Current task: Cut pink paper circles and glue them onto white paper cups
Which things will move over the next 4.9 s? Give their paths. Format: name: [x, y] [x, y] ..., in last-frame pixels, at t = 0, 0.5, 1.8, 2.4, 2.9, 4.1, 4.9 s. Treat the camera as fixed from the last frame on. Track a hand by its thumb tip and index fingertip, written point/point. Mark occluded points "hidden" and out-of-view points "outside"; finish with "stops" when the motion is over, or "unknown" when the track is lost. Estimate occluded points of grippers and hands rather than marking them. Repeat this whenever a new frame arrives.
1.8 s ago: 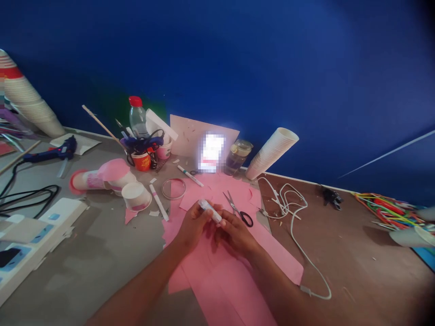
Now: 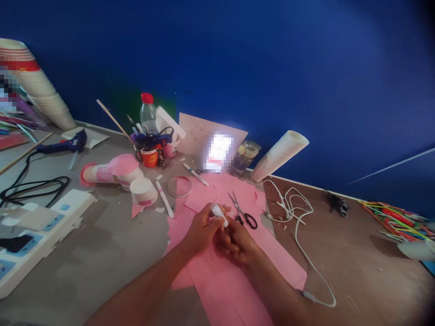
white glue stick: [220, 215] [220, 214] [219, 213] [217, 212] [220, 212] [257, 204] [238, 211]
left hand: [224, 216]/[224, 211] [224, 216]/[224, 212] [224, 216]/[224, 211] [224, 217]/[223, 211] [226, 220]/[224, 207] [223, 235]/[223, 217] [220, 238]/[222, 209]
right hand: [225, 212]/[223, 229] [228, 209]/[223, 231] [228, 209]/[221, 228] [228, 215]/[223, 222] [230, 218]/[231, 220] [258, 198]/[257, 202] [234, 213]/[235, 208]

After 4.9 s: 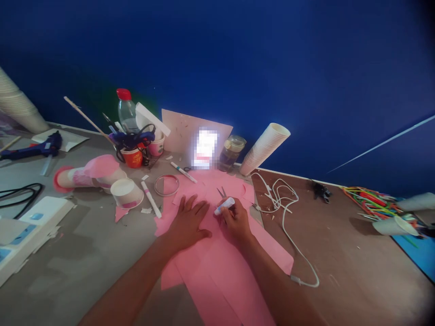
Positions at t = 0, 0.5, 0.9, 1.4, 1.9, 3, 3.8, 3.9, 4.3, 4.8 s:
white glue stick: [225, 206] [230, 198] [234, 193] [231, 187] [232, 189] [219, 185] [159, 183] [159, 183] [164, 183] [164, 183]
left hand: [210, 234]/[210, 205] [210, 233]/[211, 203] [209, 233]/[210, 204] [210, 233]/[211, 213] [206, 225]/[212, 213] [201, 216]/[205, 210] [205, 222]/[206, 217] [204, 222]/[206, 217] [206, 223]/[206, 215] [207, 223]/[208, 208]

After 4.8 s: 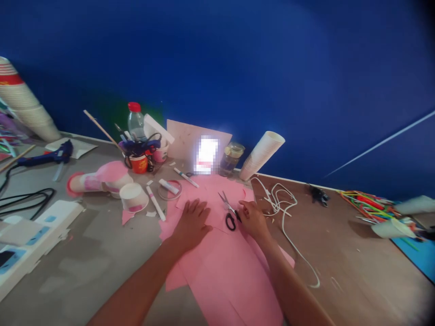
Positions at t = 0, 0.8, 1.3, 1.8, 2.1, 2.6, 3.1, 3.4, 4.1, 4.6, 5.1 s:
black-handled scissors: [230, 212] [230, 212] [230, 212] [230, 212] [230, 212] [230, 212] [228, 211] [230, 211] [233, 211] [244, 211] [229, 214]
left hand: [210, 226]/[211, 212] [210, 226]/[211, 215] [210, 227]/[212, 215] [210, 225]/[213, 218] [211, 227]/[212, 216] [211, 227]/[212, 216] [210, 227]/[212, 219] [210, 227]/[212, 219] [207, 220]/[209, 213] [208, 217]/[202, 210] [205, 217]/[203, 211]
right hand: [240, 209]/[237, 203] [230, 205]/[227, 198] [193, 192]/[191, 188] [178, 186]/[177, 183] [193, 185]/[191, 182] [239, 214]/[236, 212] [232, 219]/[235, 214] [235, 219]/[237, 214] [236, 216]/[237, 211] [247, 222]/[236, 213] [233, 225]/[226, 210]

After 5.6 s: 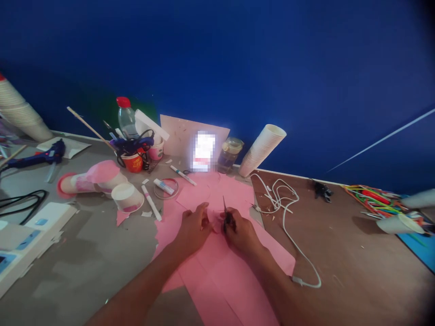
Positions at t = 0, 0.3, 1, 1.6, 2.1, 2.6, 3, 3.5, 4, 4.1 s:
black-handled scissors: [226, 216] [238, 213] [226, 219] [219, 228] [217, 227] stops
pink paper circle: [215, 217] [216, 215] [202, 207] [203, 212] stops
left hand: [209, 223]/[209, 206] [203, 216]/[201, 195] [196, 202]/[193, 209] [196, 201]/[194, 208] stops
right hand: [228, 225]/[224, 210] [232, 221]/[230, 207] [224, 227]/[222, 215] [216, 236]/[213, 228] stops

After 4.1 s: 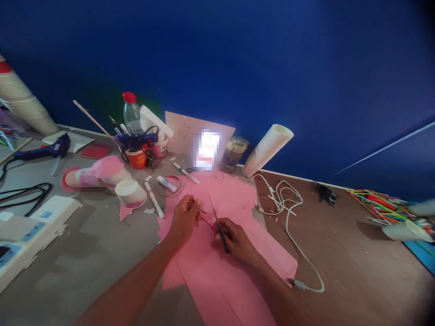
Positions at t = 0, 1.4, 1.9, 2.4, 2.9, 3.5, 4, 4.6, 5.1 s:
black-handled scissors: [220, 225] [219, 225] [219, 225] [219, 225] [219, 225] [219, 225] [227, 223] [225, 214] [225, 218]
pink paper circle: [206, 211] [205, 210] [205, 210] [205, 210] [205, 210] [205, 210] [199, 195] [199, 198] [205, 199]
left hand: [201, 201]/[199, 205] [200, 200]/[198, 205] [200, 200]/[198, 204] [200, 200]/[198, 205] [199, 200]/[197, 205] [199, 200]/[196, 205] [193, 195]/[192, 198] [197, 198]/[192, 202] [199, 200]/[196, 204]
right hand: [217, 235]/[215, 228] [218, 233]/[215, 226] [218, 234]/[214, 226] [218, 234]/[214, 226] [217, 234]/[214, 226] [217, 235]/[214, 227] [225, 230]/[224, 219] [229, 218]/[229, 207] [221, 204]/[218, 194]

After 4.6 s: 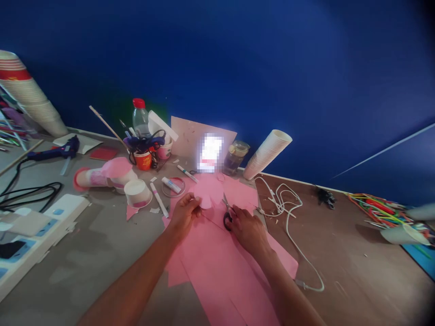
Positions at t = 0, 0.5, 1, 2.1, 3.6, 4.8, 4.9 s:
pink paper circle: [203, 198] [208, 200] [208, 196] [217, 186] [218, 195] [207, 186] [207, 186]
short white paper cup: [138, 193] [138, 193] [138, 193] hidden [215, 211] [210, 207] [210, 207]
right hand: [231, 218]/[231, 208] [225, 203]/[222, 194] [218, 188]/[219, 190] [226, 188]/[227, 189] [228, 188]/[229, 184] [218, 194]/[222, 179] [218, 194]/[221, 181]

